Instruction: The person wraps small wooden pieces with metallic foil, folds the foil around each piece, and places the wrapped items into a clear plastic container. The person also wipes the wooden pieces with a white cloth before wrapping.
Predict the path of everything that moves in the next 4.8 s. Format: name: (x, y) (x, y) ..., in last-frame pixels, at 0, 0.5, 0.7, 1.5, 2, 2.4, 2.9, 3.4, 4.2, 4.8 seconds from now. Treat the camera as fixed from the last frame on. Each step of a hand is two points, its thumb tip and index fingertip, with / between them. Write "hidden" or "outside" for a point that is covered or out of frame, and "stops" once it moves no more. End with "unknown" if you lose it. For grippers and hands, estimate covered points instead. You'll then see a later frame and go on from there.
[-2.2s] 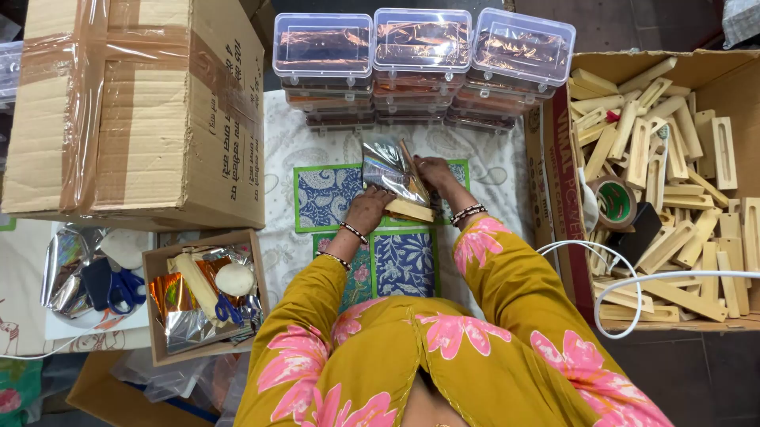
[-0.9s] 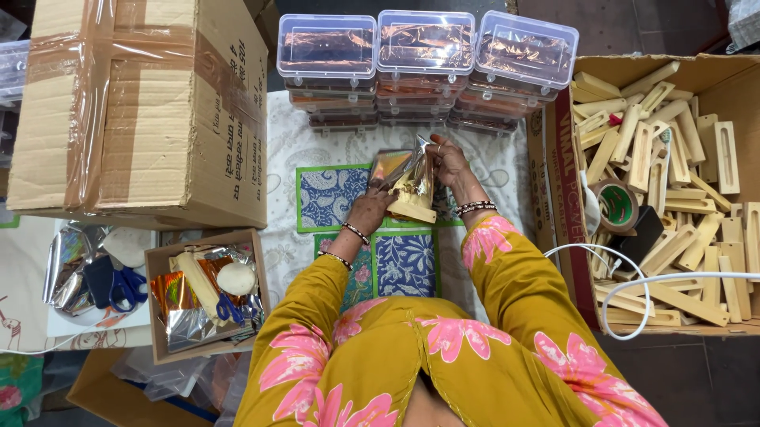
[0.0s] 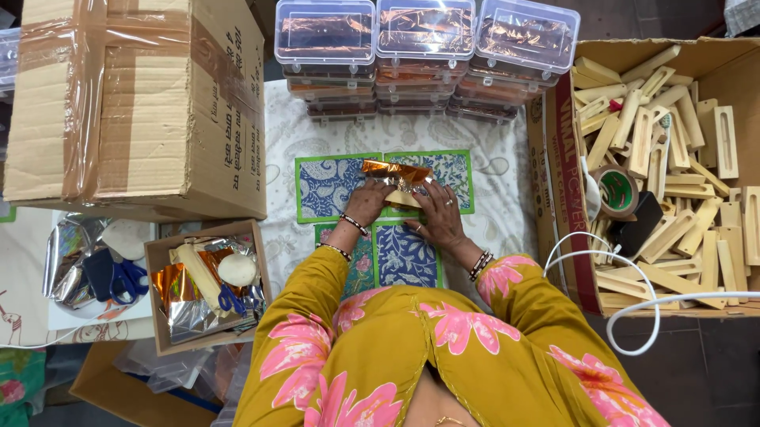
copper and silver foil sheet: (397, 174) (398, 156) (394, 159) (389, 161) (390, 160) (389, 159) (390, 162) (391, 160) (398, 163) (397, 163)
left hand: (389, 203)/(394, 187) (387, 198)/(394, 180) (382, 191)/(384, 182) (387, 190)/(390, 180) (382, 198)/(385, 182) (379, 186)/(381, 174) (379, 177)/(384, 166) (388, 193)/(387, 175) (379, 184)/(386, 169) (381, 179)/(383, 164)
right hand: (407, 221)/(416, 191) (417, 202)/(412, 186) (419, 199)/(411, 181) (422, 200)/(417, 178) (422, 197)/(411, 175) (419, 181)/(413, 169) (419, 173)/(417, 163) (428, 162)/(430, 154) (424, 183)/(414, 167) (420, 183)/(414, 167)

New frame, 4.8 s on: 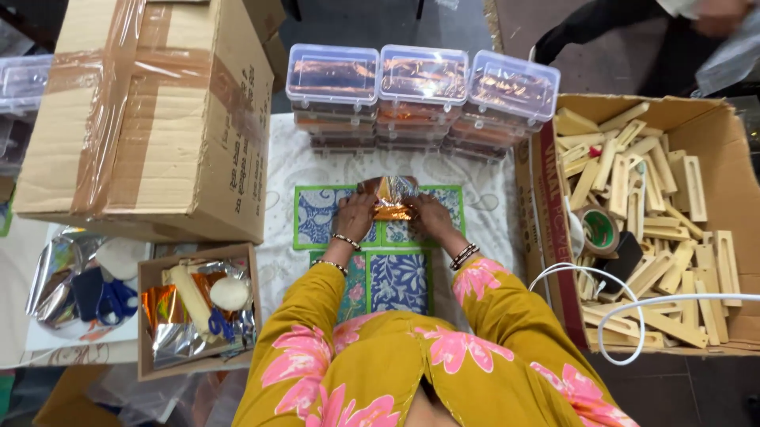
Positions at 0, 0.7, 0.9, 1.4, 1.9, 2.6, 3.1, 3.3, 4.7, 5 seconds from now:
copper and silver foil sheet: (389, 197) (390, 204) (392, 204) (389, 203) (389, 213) stops

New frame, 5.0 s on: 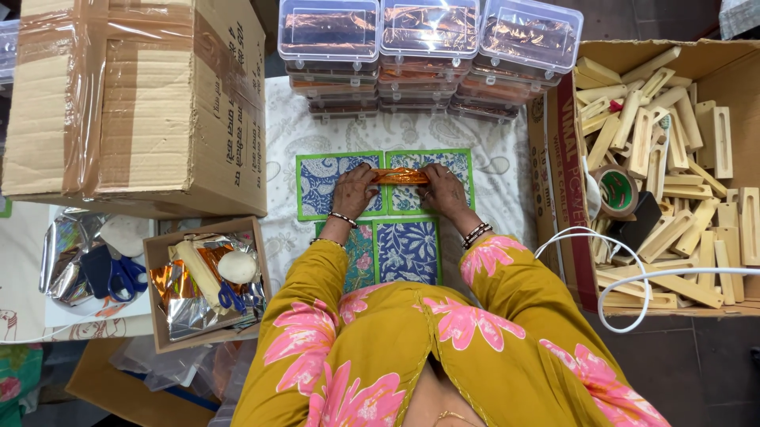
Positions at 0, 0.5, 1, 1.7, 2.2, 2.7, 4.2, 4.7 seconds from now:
copper and silver foil sheet: (400, 177) (397, 186) (397, 181) (404, 182) (521, 139) (516, 127) (527, 132) (527, 132)
left hand: (375, 193)/(375, 174) (365, 186)/(372, 177) (368, 183)/(375, 179) (368, 188)/(375, 181) (344, 214)/(343, 198) (342, 215)/(341, 197) (148, 366)/(144, 379) (183, 363)/(177, 366)
right hand: (419, 193)/(420, 170) (428, 189)/(420, 175) (429, 194)/(419, 177) (434, 199)/(430, 181) (518, 170)/(519, 164) (514, 150)/(516, 147) (452, 201)/(453, 192) (455, 202)/(457, 193)

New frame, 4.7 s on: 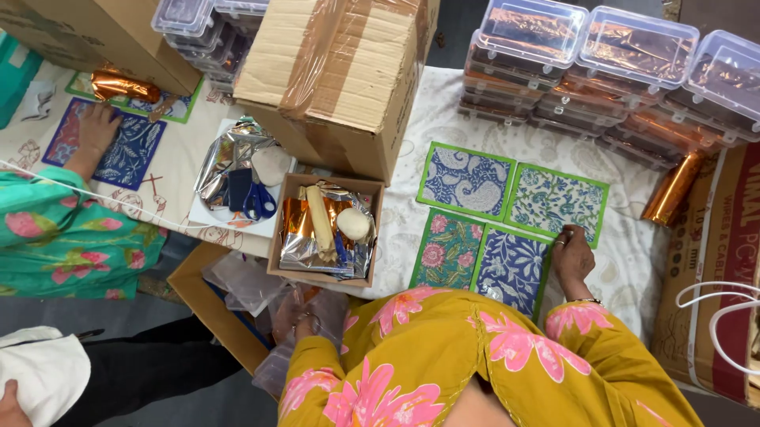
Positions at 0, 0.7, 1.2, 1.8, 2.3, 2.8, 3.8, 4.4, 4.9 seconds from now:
slotted wooden piece: (319, 218) (315, 198) (306, 199) (296, 197) (389, 183) (430, 175) (430, 175) (438, 170) (420, 168)
slotted wooden piece: hidden (331, 210) (326, 212) (319, 213) (379, 251) (337, 245) (356, 234) (449, 156) (453, 145)
left hand: (258, 302)/(251, 303) (326, 213)/(311, 205) (321, 208)/(307, 207) (316, 199)/(281, 201) (411, 179)/(399, 161) (380, 245)/(371, 209) (358, 246)/(350, 231) (442, 199)/(426, 163) (455, 193)/(453, 149)
right hand: (564, 234)/(568, 226) (562, 230)/(568, 223) (561, 230)/(566, 222) (562, 231)/(567, 223) (564, 232)/(570, 225) (553, 233)/(557, 220) (554, 235)/(559, 222) (560, 245)/(563, 231) (567, 311)/(572, 300)

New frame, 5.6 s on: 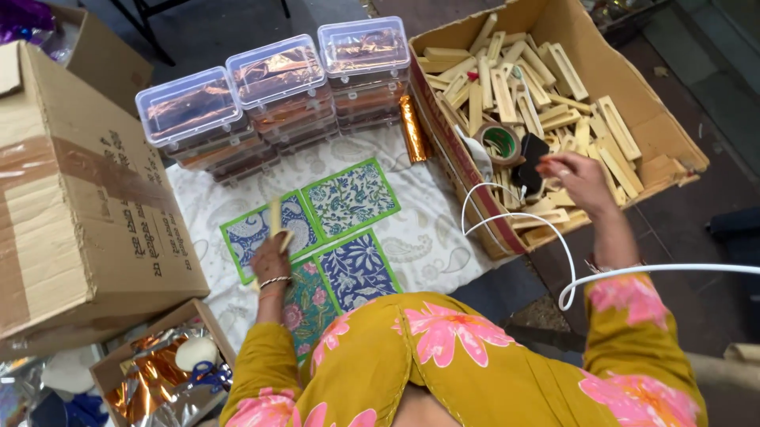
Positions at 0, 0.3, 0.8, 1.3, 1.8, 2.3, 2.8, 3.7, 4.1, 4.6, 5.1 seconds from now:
slotted wooden piece: (274, 260) (291, 259) (318, 239) (318, 242) (318, 242) (316, 243) (318, 213) (311, 233) (333, 240) stops
slotted wooden piece: (275, 222) (320, 217) (301, 232) (298, 240) (298, 240) (289, 237) (271, 264) stops
white cloth: (479, 158) (465, 154) (618, 197) (397, 268) (324, 264) (354, 235) (291, 246) (316, 245) (324, 201) (317, 216) (316, 235)
left hand: (284, 250)/(285, 232) (323, 245)/(323, 231) (303, 260)/(305, 248) (346, 252)/(341, 237) (325, 252)/(340, 250) (293, 254)/(290, 243) (313, 237)/(323, 232) (307, 243)/(323, 241) (321, 239)/(336, 240) (314, 241)/(333, 251) (320, 249)/(334, 254)
right hand: (550, 164)/(542, 160) (472, 167)/(465, 145) (642, 189)/(628, 184) (419, 258)/(416, 257) (345, 279)/(320, 266) (378, 240)/(367, 234) (324, 257)/(306, 243) (336, 254)/(326, 247) (339, 222)/(327, 216) (330, 235)/(323, 230) (333, 255)/(320, 249)

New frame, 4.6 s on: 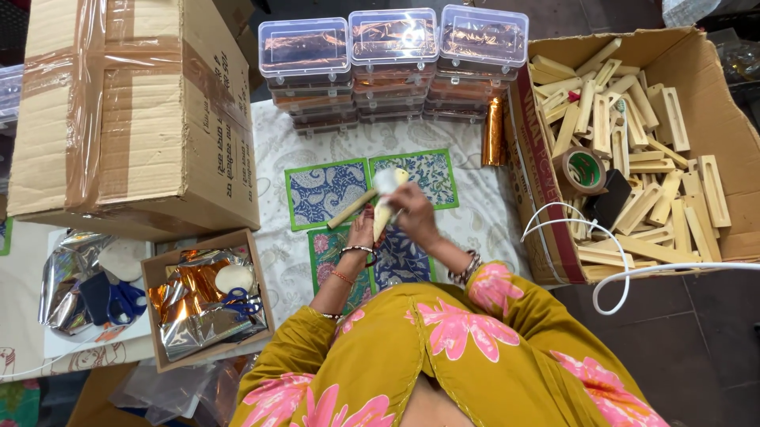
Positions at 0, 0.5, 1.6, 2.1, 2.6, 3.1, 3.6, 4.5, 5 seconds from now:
slotted wooden piece: (386, 209) (387, 207) (324, 195) (315, 204) stops
slotted wooden piece: (353, 209) (353, 209) (353, 209) (355, 202) (381, 218) (386, 215) (395, 208) (378, 219) (400, 233)
white cloth: (386, 181) (380, 199) (426, 202) (428, 206) (408, 185) (397, 192) (386, 209) (405, 215) (405, 192)
left hand: (368, 205)/(381, 221) (367, 216)/(379, 224) (330, 210)/(319, 208) (355, 218)/(351, 213) (381, 215)/(389, 221) (380, 210)/(389, 222) (378, 214)/(386, 217) (403, 232)/(364, 194) (407, 239)/(402, 241)
right hand: (388, 204)/(383, 197) (386, 224)/(377, 214) (426, 219)/(422, 213) (427, 220)/(425, 214) (406, 201)/(402, 193) (397, 214)/(391, 204) (388, 235)/(381, 226) (404, 213)/(407, 216) (418, 197)/(424, 196)

